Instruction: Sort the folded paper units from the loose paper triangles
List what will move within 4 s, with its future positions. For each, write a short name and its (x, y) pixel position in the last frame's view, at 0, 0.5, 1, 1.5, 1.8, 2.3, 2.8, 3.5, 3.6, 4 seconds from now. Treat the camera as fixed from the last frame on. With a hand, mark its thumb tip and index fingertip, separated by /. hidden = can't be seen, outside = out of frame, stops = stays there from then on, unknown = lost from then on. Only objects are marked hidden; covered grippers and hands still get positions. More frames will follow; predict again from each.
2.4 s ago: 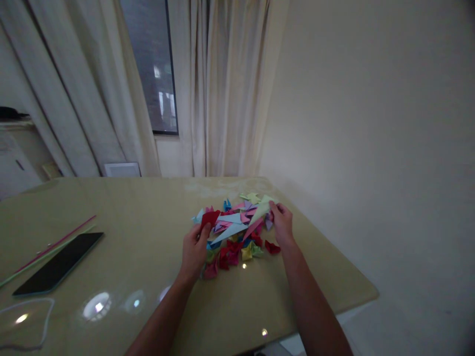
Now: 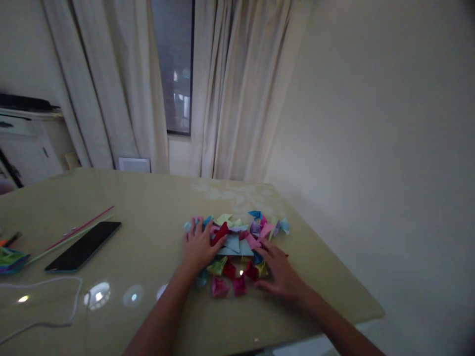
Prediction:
pile of colorful folded paper pieces: (236, 249) (235, 241) (221, 239) (218, 232) (219, 223) (213, 227) (224, 216) (223, 229) stops
red paper triangle: (221, 233) (234, 241) (223, 239) (200, 228) (186, 222) (201, 247) (218, 234) (195, 256) (195, 256) (206, 252)
light blue paper triangle: (236, 247) (237, 238) (222, 224) (236, 244) (248, 262) stops
pink paper triangle: hidden hidden hidden hidden hidden hidden (210, 200) (189, 232) (194, 234) (187, 234)
left hand: (223, 238)/(212, 221) (237, 257)/(232, 227) (221, 238)/(216, 214) unknown
right hand: (255, 282)/(253, 244) (247, 235)/(249, 214) (223, 235)/(218, 227) (222, 297)/(216, 260) (239, 240)/(242, 213) (217, 232)/(210, 208) (229, 213)/(227, 202) (229, 203)/(228, 189) (228, 206)/(228, 192) (237, 232)/(231, 213)

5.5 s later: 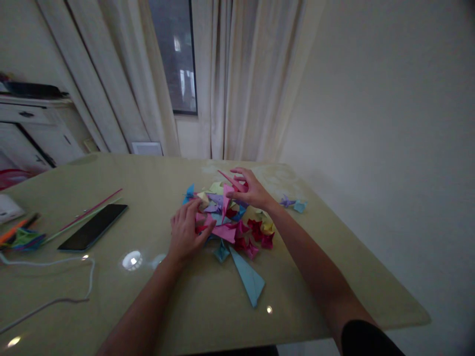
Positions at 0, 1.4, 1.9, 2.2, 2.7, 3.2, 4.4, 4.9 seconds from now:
pile of colorful folded paper pieces: (226, 214) (219, 211) (223, 213) (224, 213) (217, 215) (212, 212) stops
light blue paper triangle: (249, 278) (249, 278) (249, 278) (249, 278) (256, 260) (243, 246) (238, 243) (238, 243)
pink paper triangle: (221, 231) (208, 221) (206, 225) (206, 227) (206, 231) (190, 231) hidden hidden
purple folded paper flower: (287, 203) (287, 203) (285, 203) (284, 204) hidden hidden (207, 211) (205, 211)
light blue folded paper unit: (299, 207) (299, 207) (299, 207) (296, 208) hidden hidden (230, 188) (228, 188)
left hand: (212, 219)/(202, 201) (196, 214)/(197, 207) (197, 213)/(194, 198) (210, 220)/(213, 207) (251, 271)/(256, 234) (221, 233)/(225, 207) (210, 218)/(201, 202) (205, 215)/(195, 197)
right hand: (226, 196)/(230, 171) (217, 199)/(217, 195) (260, 185)/(266, 178) (278, 198)/(286, 195) (235, 219)/(238, 215) (219, 221)/(214, 223) (225, 194)/(227, 182) (225, 196)/(227, 181)

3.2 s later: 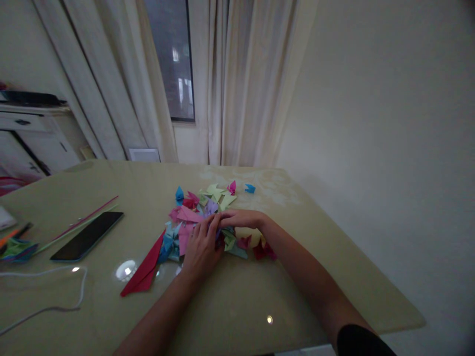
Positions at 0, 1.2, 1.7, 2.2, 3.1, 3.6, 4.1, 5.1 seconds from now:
purple folded paper flower: hidden (203, 217) (201, 217) (204, 213) (200, 225) (202, 228) (201, 219) (205, 219)
light blue folded paper unit: hidden (225, 193) (223, 194) (218, 196) (210, 206) hidden hidden hidden
left hand: (217, 239)/(221, 212) (206, 224)/(197, 208) (201, 221)/(192, 203) (203, 221)/(194, 202) (204, 225)/(197, 203) unknown
right hand: (215, 227)/(210, 229) (221, 200)/(223, 188) (221, 201)/(223, 187) (223, 196)/(224, 192) (223, 196)/(224, 190) (206, 231)/(204, 222) (209, 224)/(208, 222) (210, 220)/(207, 219)

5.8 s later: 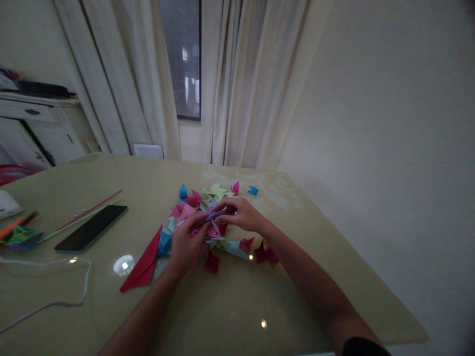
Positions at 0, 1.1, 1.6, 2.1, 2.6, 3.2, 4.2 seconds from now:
right hand: (214, 222)/(212, 213) (211, 236)/(205, 219) (212, 235)/(206, 219) (217, 213)/(216, 213) (221, 207)/(221, 208) (219, 213)/(220, 211) (214, 220)/(213, 215)

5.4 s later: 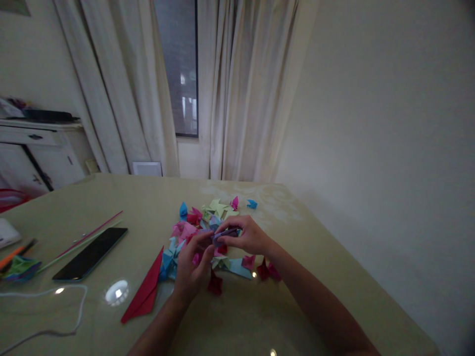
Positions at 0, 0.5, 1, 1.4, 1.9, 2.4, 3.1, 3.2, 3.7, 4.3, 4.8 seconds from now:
pile of colorful folded paper pieces: (212, 237) (212, 237) (212, 237) (212, 237) (214, 231) (209, 229) (211, 232) (210, 232) (201, 242) (201, 242) (198, 247)
red paper triangle: (146, 293) (146, 293) (146, 293) (148, 285) (150, 275) (153, 265) (142, 264) (142, 264) (133, 262) (129, 270) (129, 270)
pink paper triangle: hidden hidden hidden (195, 256) (213, 255) (205, 256) (183, 250) (183, 250) (183, 250) (183, 250) (192, 276)
purple folded paper flower: (219, 236) (215, 235) (208, 232) (208, 232) hidden hidden hidden hidden hidden hidden hidden
left hand: (213, 244)/(213, 234) (216, 245)/(218, 240) (200, 234)/(200, 226) (191, 274)/(182, 238) (216, 268)/(216, 232) (207, 245)/(206, 221) (199, 240)/(185, 215) (200, 241)/(186, 215) (194, 235)/(189, 213) (190, 232)/(182, 216) (198, 227)/(188, 207)
right hand: (217, 241)/(215, 235) (214, 242)/(214, 232) (231, 233)/(230, 216) (268, 290)/(275, 249) (232, 250)/(231, 213) (212, 232)/(210, 222) (210, 205)/(214, 203) (206, 207)/(210, 205) (186, 214)/(186, 217) (206, 205)/(212, 210) (188, 199)/(185, 212)

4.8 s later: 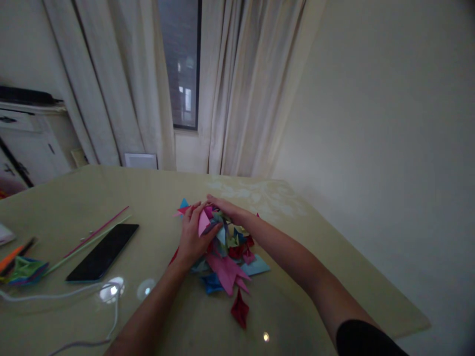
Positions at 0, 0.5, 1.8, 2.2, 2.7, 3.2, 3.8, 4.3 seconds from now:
pile of colorful folded paper pieces: (221, 242) (225, 241) (207, 227) (208, 232) stops
left hand: (218, 222)/(206, 203) (213, 226)/(204, 206) (221, 236)/(221, 232) (240, 241)/(251, 229) (239, 235)/(238, 229) (243, 238)/(240, 230) (247, 240)/(241, 236) (246, 242)/(244, 237)
right hand: (205, 194)/(202, 207) (247, 212)/(244, 216) (263, 239)/(262, 234) (260, 234)/(258, 233) (262, 225)/(261, 227) (258, 234)/(255, 232) (253, 242)/(252, 239) (252, 248)/(249, 237)

